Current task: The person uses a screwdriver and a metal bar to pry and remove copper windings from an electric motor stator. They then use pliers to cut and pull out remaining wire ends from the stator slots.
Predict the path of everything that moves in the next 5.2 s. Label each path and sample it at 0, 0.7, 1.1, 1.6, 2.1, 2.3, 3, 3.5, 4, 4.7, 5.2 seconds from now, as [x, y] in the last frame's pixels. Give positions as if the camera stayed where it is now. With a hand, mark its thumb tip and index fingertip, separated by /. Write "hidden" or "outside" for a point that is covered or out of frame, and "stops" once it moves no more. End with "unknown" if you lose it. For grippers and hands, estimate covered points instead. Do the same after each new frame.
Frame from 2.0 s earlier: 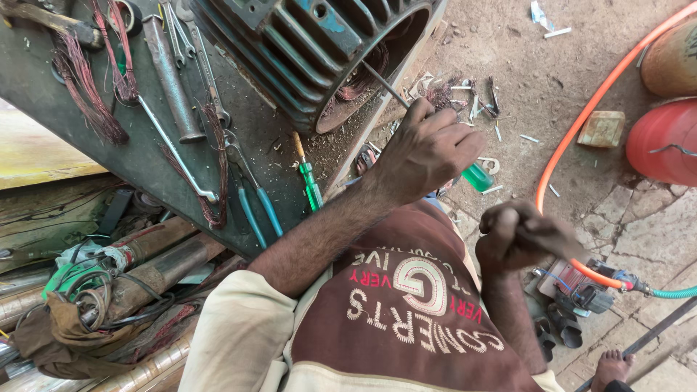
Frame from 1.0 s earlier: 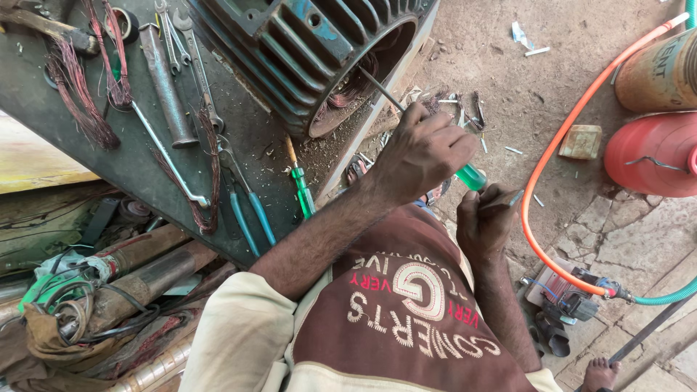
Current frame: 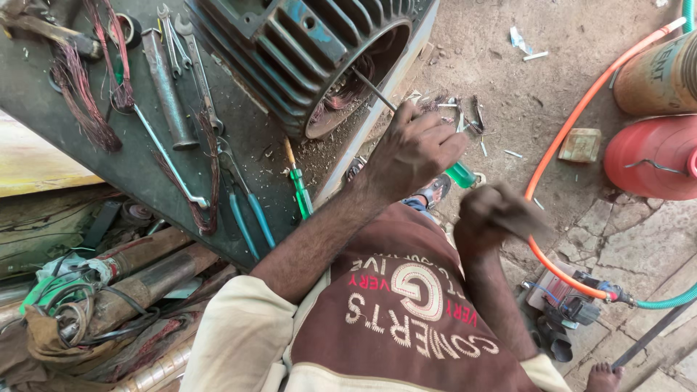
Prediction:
long green-handled screwdriver with steel shaft: [412, 124] [408, 135] [407, 134] [405, 144] [406, 142] [409, 139] [422, 135] stops
flat dark metal bar: [516, 223] [492, 197] [494, 198] [479, 279] [474, 224] [485, 216] [500, 222] [502, 221] [504, 220] [466, 197] [475, 198]
left hand: [457, 145]/[450, 146] [457, 156]/[441, 162] [457, 160]/[441, 163] [449, 173]/[440, 177] [456, 172]/[437, 175] [453, 164]/[439, 167] [463, 150]/[445, 162] [462, 150]/[449, 157] [460, 154]/[443, 159] [443, 148]/[440, 156] [454, 160]/[442, 158]
right hand: [477, 187]/[497, 188] [468, 191]/[482, 190] [473, 191]/[486, 188] [460, 237]/[466, 236] [450, 197]/[459, 201] [463, 194]/[479, 200] [478, 197]/[489, 210] [480, 199]/[492, 209] [482, 199]/[495, 211] [446, 186]/[459, 187] [454, 184]/[468, 185]

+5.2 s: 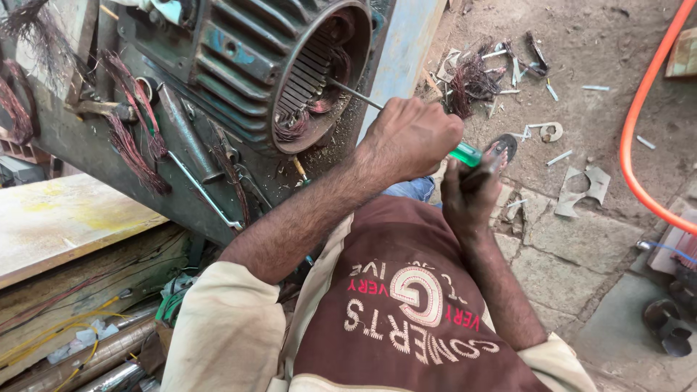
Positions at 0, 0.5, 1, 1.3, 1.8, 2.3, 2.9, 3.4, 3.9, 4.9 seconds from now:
long green-handled screwdriver with steel shaft: [403, 120] [396, 113] [408, 116] [410, 115] [409, 114] [407, 114] [401, 108] [402, 110] [405, 109] [409, 101]
flat dark metal bar: [481, 172] [524, 178] [520, 178] [519, 178] [518, 177] [556, 195] [517, 165] [555, 191] [528, 180] [552, 194]
left hand: [440, 137]/[428, 138] [426, 125]/[422, 131] [429, 131]/[431, 135] [433, 132]/[436, 132] [430, 130]/[432, 132] [432, 127]/[431, 132] [425, 125]/[426, 128] [425, 128]/[426, 129] [433, 118]/[429, 133] [445, 100]/[436, 121]
right hand: [455, 161]/[469, 160] [495, 162]/[511, 168] [491, 163]/[508, 169] [489, 163]/[507, 168] [491, 163]/[507, 168] [508, 165]/[518, 172] [489, 152]/[502, 158] [519, 160]/[538, 170] [498, 169]/[511, 175] [522, 184]/[538, 192]

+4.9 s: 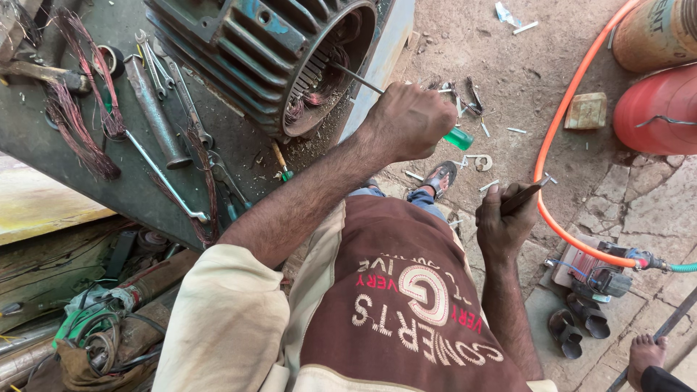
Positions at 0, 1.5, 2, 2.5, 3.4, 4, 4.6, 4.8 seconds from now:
long green-handled screwdriver with steel shaft: [401, 103] [401, 97] [406, 86] [405, 85] [402, 90] stops
flat dark metal bar: [519, 197] [478, 158] [508, 156] [524, 160] [498, 154] [460, 148] [526, 179] [531, 174]
left hand: [434, 106]/[425, 125] [419, 104]/[419, 119] [458, 88]/[438, 107] [454, 87]/[437, 105] [433, 103]/[426, 116] [432, 105]/[419, 116] [439, 95]/[425, 114] [439, 94]/[429, 113]
right hand: [494, 188]/[507, 195] [451, 151]/[462, 154] [479, 149]/[492, 154] [502, 148]/[512, 153] [471, 145]/[481, 155] [443, 149]/[453, 156] [497, 167]/[508, 177] [500, 162]/[512, 173]

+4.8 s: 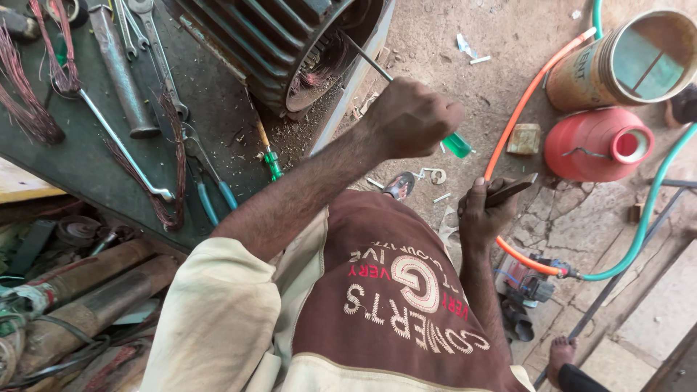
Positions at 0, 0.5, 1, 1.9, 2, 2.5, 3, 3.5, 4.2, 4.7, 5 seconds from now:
long green-handled screwdriver with steel shaft: [405, 94] [412, 119] [422, 145] [403, 105] [400, 95] [389, 80] [396, 85] [395, 82] [387, 82] stops
flat dark metal bar: [506, 193] [512, 184] [516, 165] [506, 182] [506, 182] [519, 173] [502, 170] [497, 165] [497, 186] [466, 158] [478, 155]
left hand: [443, 107]/[431, 124] [449, 137]/[442, 140] [464, 164]/[454, 161] [461, 153]/[451, 140] [451, 142]/[443, 129] [444, 121]/[430, 107] [449, 124]/[433, 111] [446, 118]/[429, 107] [446, 114]/[427, 108] [451, 112]/[429, 106] [455, 107]/[433, 105]
right hand: [480, 179]/[490, 190] [484, 175]/[496, 181] [486, 163]/[498, 163] [476, 183]/[492, 185] [478, 181]/[494, 183] [490, 170]/[505, 172] [473, 166]/[489, 169] [467, 162]/[482, 166] [471, 163]/[477, 175] [442, 146]/[459, 143] [448, 143]/[464, 147]

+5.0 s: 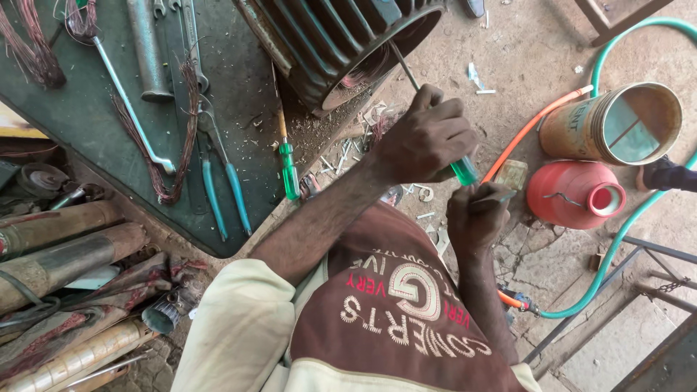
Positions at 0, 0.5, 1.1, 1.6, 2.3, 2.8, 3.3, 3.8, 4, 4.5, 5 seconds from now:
long green-handled screwdriver with steel shaft: [430, 112] [434, 105] [433, 110] [438, 111] [440, 105] [439, 109] [438, 113] [416, 132] [400, 129] [401, 126] [411, 130]
flat dark metal bar: [489, 203] [493, 206] [475, 190] [493, 203] [494, 205] [504, 208] [524, 219] [490, 188] [492, 189] stops
left hand: [486, 156]/[464, 147] [483, 151]/[473, 137] [484, 142]/[467, 136] [492, 157]/[476, 145] [494, 150]/[485, 134] [492, 145]/[479, 136] [487, 145]/[475, 139] [465, 173]/[451, 166] [461, 163]/[436, 165] [456, 150]/[435, 157] [479, 167]/[438, 160]
right hand: [463, 184]/[477, 192] [468, 190]/[481, 198] [457, 170]/[472, 180] [471, 188]/[483, 197] [470, 189]/[482, 196] [475, 191]/[491, 199] [493, 187]/[506, 200] [462, 188]/[480, 189] [464, 187]/[482, 192] [467, 184]/[485, 192] [467, 182]/[487, 188]

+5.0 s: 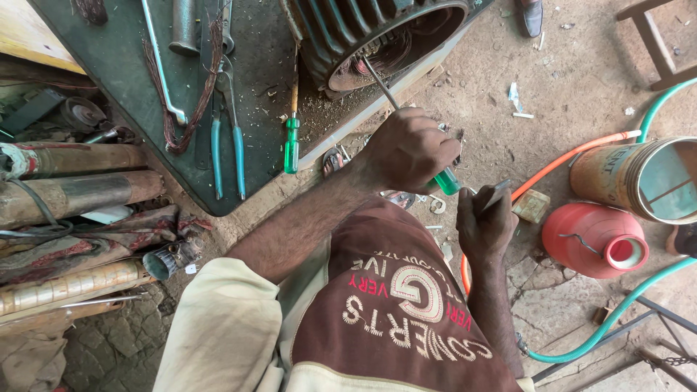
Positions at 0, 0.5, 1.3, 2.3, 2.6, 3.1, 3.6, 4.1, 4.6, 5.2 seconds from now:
flat dark metal bar: [491, 198] [492, 198] [492, 219] [458, 191] [475, 193] [475, 196] [477, 196] [477, 193] [495, 223] [471, 190]
left hand: [469, 174]/[429, 160] [467, 163]/[426, 159] [459, 151]/[430, 157] [445, 146]/[427, 153] [451, 159]/[427, 165] [443, 154]/[423, 158] [442, 150]/[423, 154] [449, 148]/[424, 153] [444, 152]/[424, 156] [443, 141]/[443, 145]
right hand: [463, 190]/[481, 200] [465, 188]/[482, 197] [465, 196]/[475, 207] [446, 187]/[456, 185] [453, 187]/[468, 187] [455, 187]/[468, 189] [456, 187]/[469, 188] [454, 185]/[468, 187] [465, 181]/[477, 191] [450, 178]/[461, 183]

